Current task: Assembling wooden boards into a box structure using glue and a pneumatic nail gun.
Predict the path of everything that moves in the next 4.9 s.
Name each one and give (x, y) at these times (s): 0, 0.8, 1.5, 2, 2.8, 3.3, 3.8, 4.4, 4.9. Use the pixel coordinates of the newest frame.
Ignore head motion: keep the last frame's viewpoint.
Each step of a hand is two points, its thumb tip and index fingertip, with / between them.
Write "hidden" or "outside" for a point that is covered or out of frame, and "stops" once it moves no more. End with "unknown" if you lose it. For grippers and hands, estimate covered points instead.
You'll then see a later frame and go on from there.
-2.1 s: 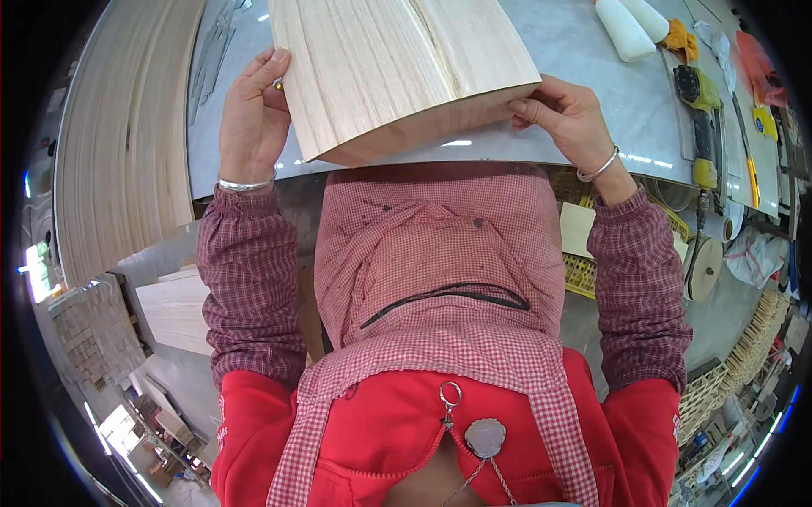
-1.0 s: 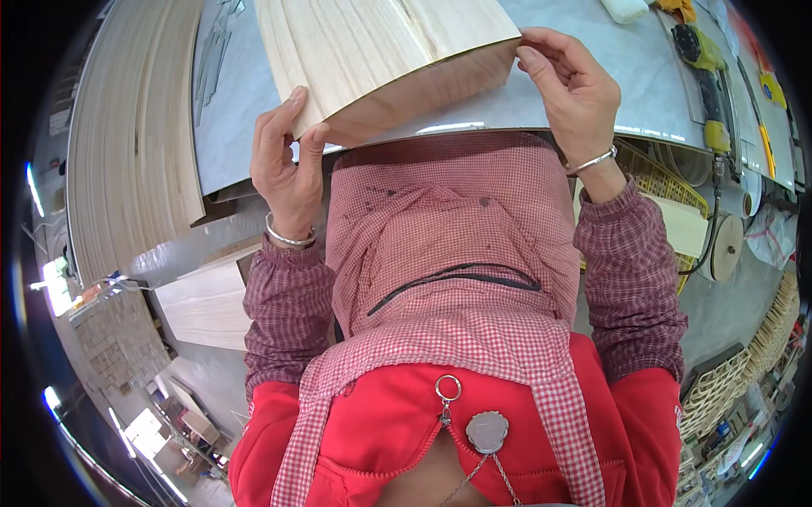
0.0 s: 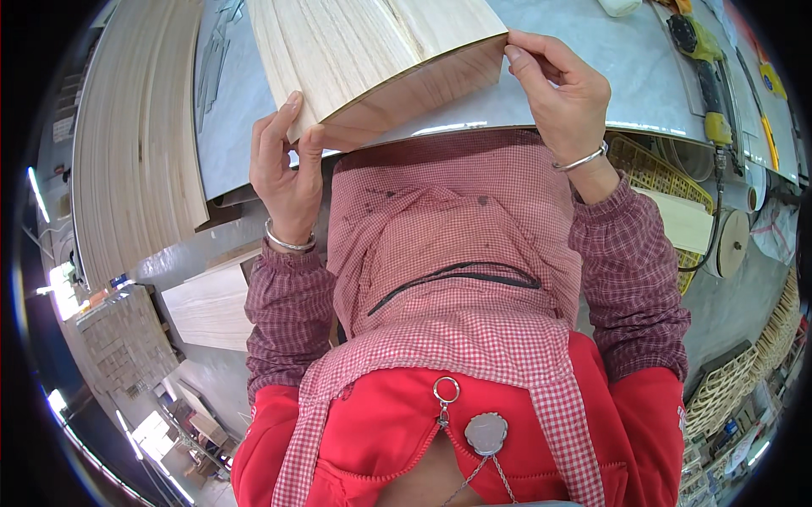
long wooden board with end panels: (374, 57) (380, 56) (352, 68) (337, 45) (340, 41) (334, 27) (333, 47) (316, 55) (317, 56)
yellow pneumatic nail gun: (704, 68) (704, 68) (704, 68) (704, 68) (704, 68) (704, 68) (683, 49) (707, 60) (574, 31)
left hand: (326, 127)/(302, 101) (322, 129)/(301, 100) (306, 136)/(285, 108) (364, 88)/(377, 61) (348, 103)/(362, 79) (335, 102)/(343, 80) (338, 104)/(347, 79) (347, 98)/(354, 72) (353, 97)/(365, 66)
right hand: (511, 55)/(510, 34) (514, 51)/(512, 36) (481, 44)/(460, 22) (479, 41)/(457, 21) (469, 53)/(442, 33) (536, 40)/(524, 17) (686, 79)/(702, 54) (711, 86)/(710, 95) (580, 74)/(613, 103)

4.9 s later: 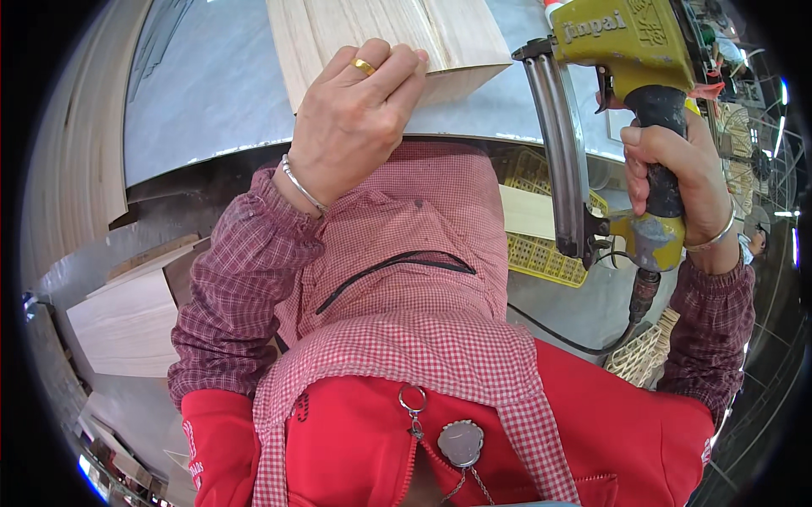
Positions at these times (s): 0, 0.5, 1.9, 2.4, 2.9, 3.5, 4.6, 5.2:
long wooden board with end panels: (387, 25) hidden (406, 11) (425, 7) (427, 8) (446, 9) (441, 17) (447, 8)
right hand: (634, 132)/(637, 147) (637, 137)/(635, 145) (633, 153)/(633, 156) (635, 146)/(612, 132) (630, 154)/(616, 144) (639, 145)/(638, 149) (638, 146)/(634, 146) (639, 149)/(637, 155)

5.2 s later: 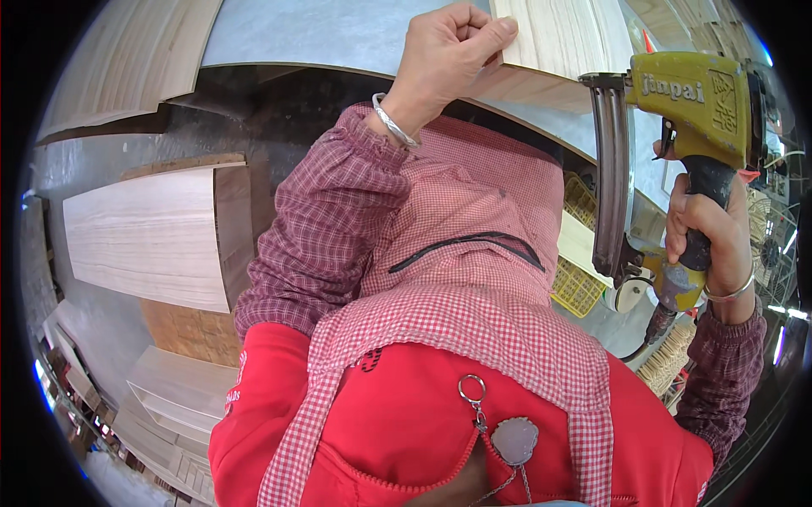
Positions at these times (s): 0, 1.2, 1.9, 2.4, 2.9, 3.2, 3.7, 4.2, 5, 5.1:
long wooden board with end panels: (561, 35) (556, 36) (566, 28) (575, 18) (578, 21) (573, 22) (569, 31) (561, 26) outside outside
yellow pneumatic nail gun: (688, 158) (688, 157) (685, 148) (678, 133) (681, 131) (691, 143) (680, 139) (695, 143) (661, 173) (660, 166)
left hand: (506, 34)/(498, 44) (508, 70)/(499, 65) (512, 17)/(505, 26) (535, 23)/(525, 28) (540, 29)/(528, 34) (537, 30)/(523, 32) (523, 25)/(513, 29) (522, 27)/(511, 28) outside outside
right hand: (680, 200)/(677, 205) (679, 201)/(674, 208) (682, 198)/(677, 208) (677, 193)/(672, 198) (673, 192)/(671, 191) (679, 198)/(676, 199) (678, 192)/(673, 198) (677, 195)/(673, 195) (647, 188)/(662, 179) (644, 183)/(661, 176)

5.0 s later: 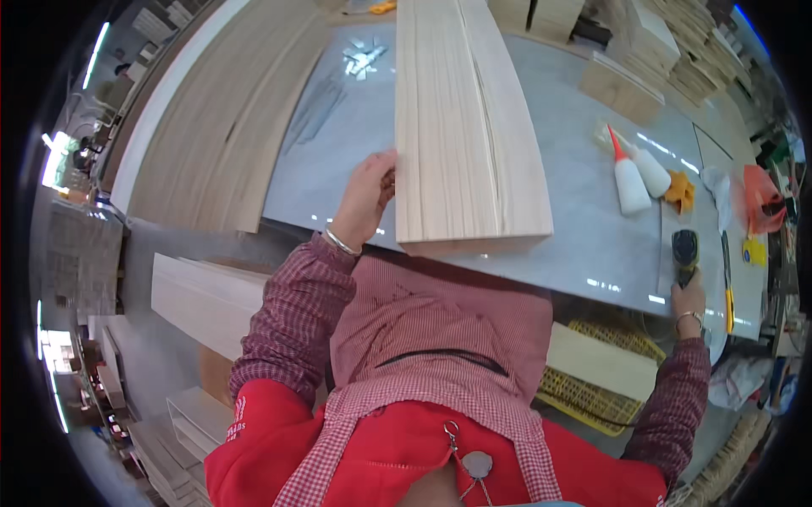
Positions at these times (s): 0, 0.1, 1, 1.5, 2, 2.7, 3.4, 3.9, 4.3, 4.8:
long wooden board with end panels: (457, 114) (460, 107) (440, 109) (439, 143) (444, 138) (446, 135) (438, 131) (443, 127) (446, 127) hidden
white glue bottle with red nozzle: (629, 181) (629, 181) (629, 181) (629, 181) (629, 181) (626, 182) (632, 107) outside outside outside
left hand: (389, 155)/(403, 161) (396, 150)/(407, 157) (425, 180)/(494, 186) (479, 238)/(524, 251) (378, 250)/(394, 243) (401, 279)/(410, 254) (396, 271)/(406, 247) (400, 280)/(410, 253) (402, 284)/(412, 253) unknown
right hand: (679, 285)/(694, 268) (676, 280)/(694, 265) (530, 332)/(546, 289) (531, 298)/(539, 282) (512, 279)/(516, 265) (627, 203)/(643, 197) (654, 108)/(648, 111) outside outside outside

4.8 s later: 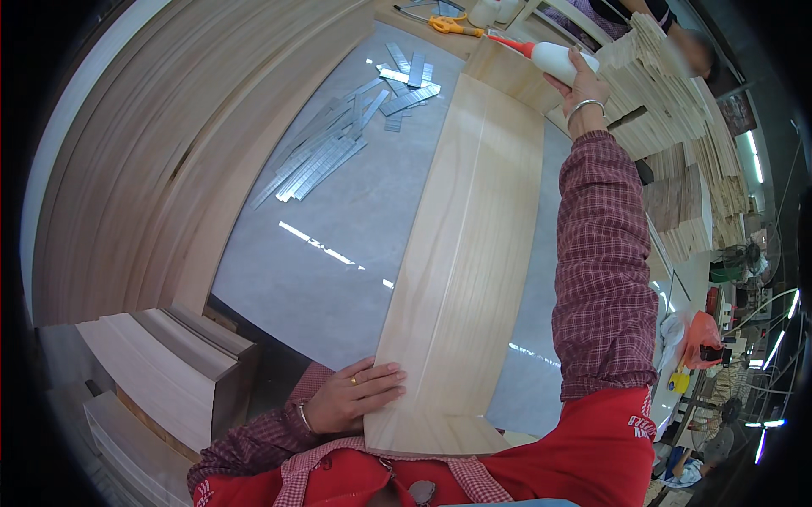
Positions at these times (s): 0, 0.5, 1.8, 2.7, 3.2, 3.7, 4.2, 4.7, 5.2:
long wooden board with end panels: hidden hidden (467, 239) (461, 282) (464, 283) (455, 300) (450, 311) (457, 303) hidden
white glue bottle with red nozzle: (556, 61) (579, 77) (636, 134) (518, 434) (514, 436) (546, 440) (581, 446) (602, 437) (616, 385)
right hand: (572, 49)/(575, 64) (595, 66)/(598, 79) (654, 130)/(650, 140) (561, 422)/(558, 383) (551, 424)/(561, 383) (579, 429)/(591, 395) (605, 438)/(615, 413) (624, 432)/(620, 411) (622, 390)/(619, 374)

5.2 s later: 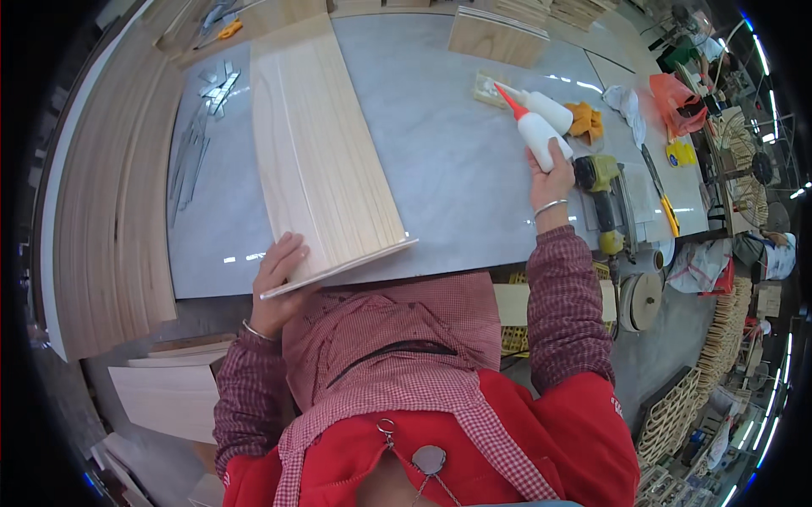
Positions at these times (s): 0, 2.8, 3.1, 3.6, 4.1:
white glue bottle with red nozzle: (538, 136) (522, 150) stops
long flat wooden board: hidden (202, 190) (348, 192) (325, 168) (312, 180)
right hand: (559, 141)/(554, 141) (289, 212)/(310, 173) (408, 232)/(429, 200) (400, 211)/(404, 179) (385, 153)/(388, 152)

